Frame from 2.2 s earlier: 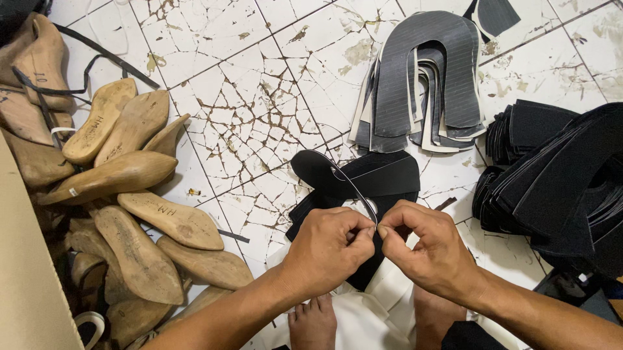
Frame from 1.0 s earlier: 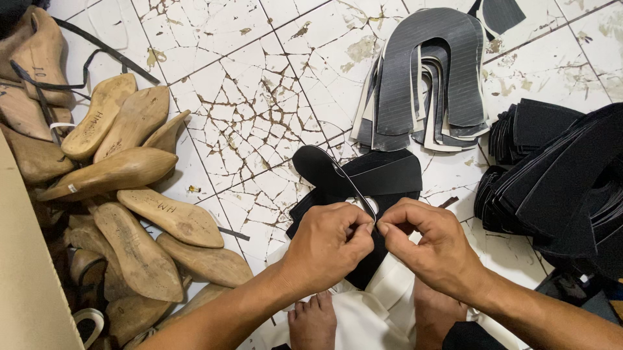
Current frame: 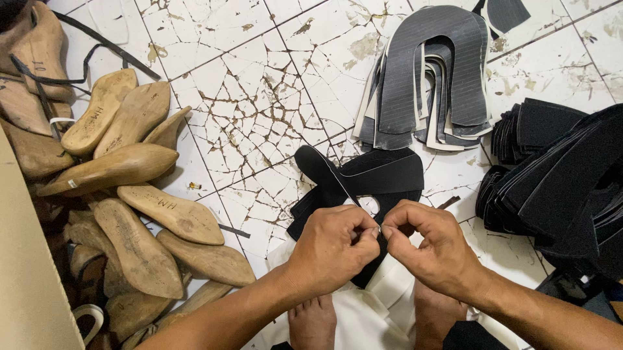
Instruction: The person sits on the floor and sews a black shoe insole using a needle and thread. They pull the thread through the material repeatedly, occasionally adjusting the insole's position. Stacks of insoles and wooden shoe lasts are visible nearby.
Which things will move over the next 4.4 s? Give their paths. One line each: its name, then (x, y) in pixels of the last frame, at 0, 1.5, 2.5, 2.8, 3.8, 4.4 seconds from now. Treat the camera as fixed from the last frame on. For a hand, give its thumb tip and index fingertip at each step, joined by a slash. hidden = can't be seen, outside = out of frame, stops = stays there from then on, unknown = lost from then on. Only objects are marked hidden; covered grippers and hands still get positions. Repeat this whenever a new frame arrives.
left hand: (373, 236)/(371, 236) (371, 237)/(372, 237) (372, 240)/(369, 240) (370, 239)/(368, 237) (373, 245)/(367, 245) (359, 225)/(361, 231)
right hand: (388, 235)/(387, 236) (388, 237)/(387, 238) (385, 239)/(385, 236) (386, 241)/(384, 236) (390, 248)/(388, 242) (378, 267)/(375, 214)

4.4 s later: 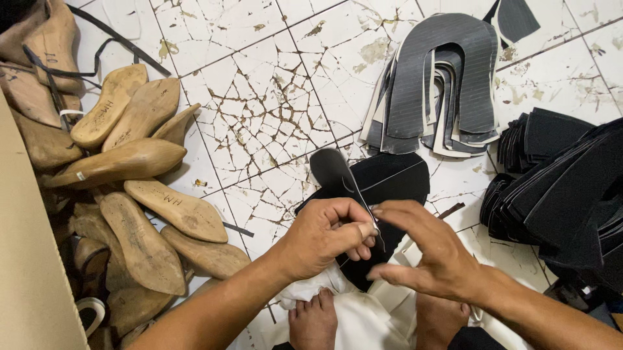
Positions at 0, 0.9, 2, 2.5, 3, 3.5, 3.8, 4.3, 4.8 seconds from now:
black curved shoe piece: (358, 194) (370, 236) (368, 235) (367, 232) (367, 230) (366, 230) (367, 230) (380, 228) (380, 222)
left hand: (365, 227)/(367, 234) (361, 243)/(368, 204) (365, 245)/(370, 203) (368, 241)/(371, 201) (372, 242)/(371, 203) (373, 242)/(371, 204) (373, 243)/(371, 205) (374, 238)/(368, 227) (378, 239)/(374, 233)
right hand: (383, 270)/(382, 217) (387, 250)/(376, 252) (390, 249)/(378, 252) (390, 247)/(379, 249) (391, 244)/(383, 250) (391, 245)/(384, 251) (390, 248)/(387, 252) (396, 235)/(396, 238) (391, 236)/(391, 236)

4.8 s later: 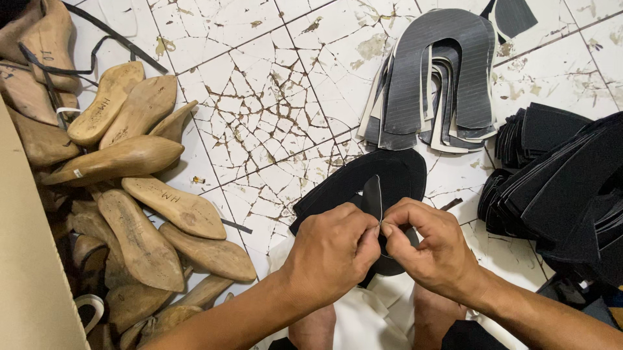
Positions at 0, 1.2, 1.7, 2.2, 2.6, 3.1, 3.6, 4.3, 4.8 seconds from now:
black curved shoe piece: (378, 218) (375, 218) (374, 218) (376, 231) (379, 223) (349, 215) (353, 218) (364, 206) (370, 230)
left hand: (375, 234)/(372, 228) (372, 240)/(367, 239) (372, 238)/(367, 238) (370, 233)/(366, 231) (360, 227)/(350, 190) (330, 187)/(335, 195) (332, 188)/(339, 195) (335, 202)/(343, 213) (361, 230)/(365, 202)
right hand: (388, 231)/(389, 232) (384, 240)/(388, 239) (387, 239)/(387, 238) (381, 240)/(383, 234) (404, 212)/(404, 209) (384, 254)/(371, 207) (374, 251)/(369, 199) (378, 251)/(385, 205) (385, 244)/(373, 236)

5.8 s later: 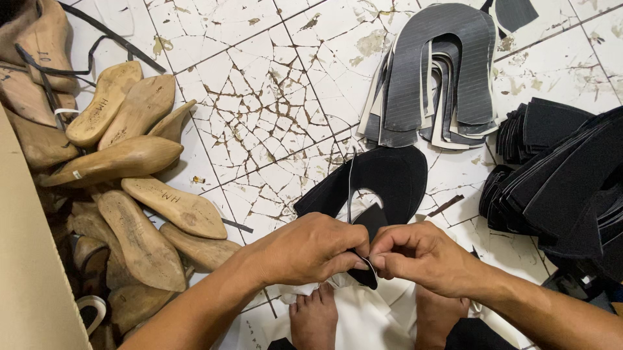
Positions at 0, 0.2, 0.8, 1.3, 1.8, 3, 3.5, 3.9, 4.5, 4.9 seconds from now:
black curved shoe piece: (364, 261) (364, 261) (364, 262) (332, 231) (355, 245) (316, 223) (343, 204) (340, 234) (344, 252) (344, 238)
left hand: (363, 268)/(357, 257) (363, 271)/(356, 258) (363, 264)/(363, 248) (326, 172)/(346, 170) (364, 238)/(362, 235) (379, 294)/(381, 288) (369, 272)/(372, 253) (344, 218)/(337, 186) (343, 245)/(344, 212) (342, 245)/(344, 211)
right hand: (378, 260)/(375, 272) (377, 264)/(377, 275) (370, 280)/(379, 270) (369, 308)/(367, 300) (376, 246)/(369, 238) (364, 207)/(353, 220) (352, 186)/(358, 190) (355, 228)/(355, 218) (362, 249)/(354, 250) (362, 250)/(356, 250)

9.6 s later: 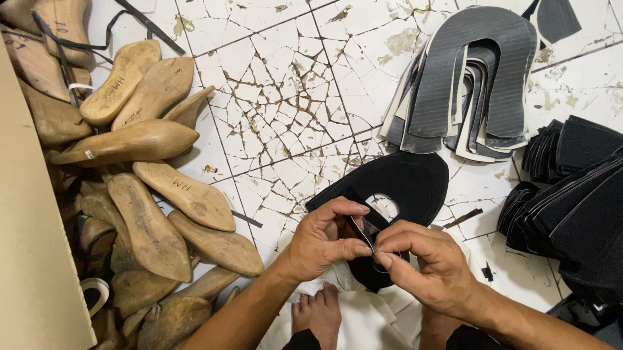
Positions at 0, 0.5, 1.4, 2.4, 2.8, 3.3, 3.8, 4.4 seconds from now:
black curved shoe piece: (366, 238) (369, 238) (374, 225) (375, 226) (373, 225) (373, 224) (373, 225) (368, 227)
left hand: (364, 252)/(365, 213) (366, 253)/(368, 218) (372, 242)/(372, 232) (372, 246)/(370, 236) (371, 246)/(368, 238) (371, 244)/(370, 236) (368, 243)/(370, 237) (368, 248)/(367, 242)
right hand: (384, 260)/(379, 255) (384, 262)/(383, 255) (389, 242)/(387, 244) (384, 243)/(384, 245) (381, 243)/(384, 244) (383, 239)/(383, 242) (383, 242)/(383, 246) (380, 245)/(378, 231)

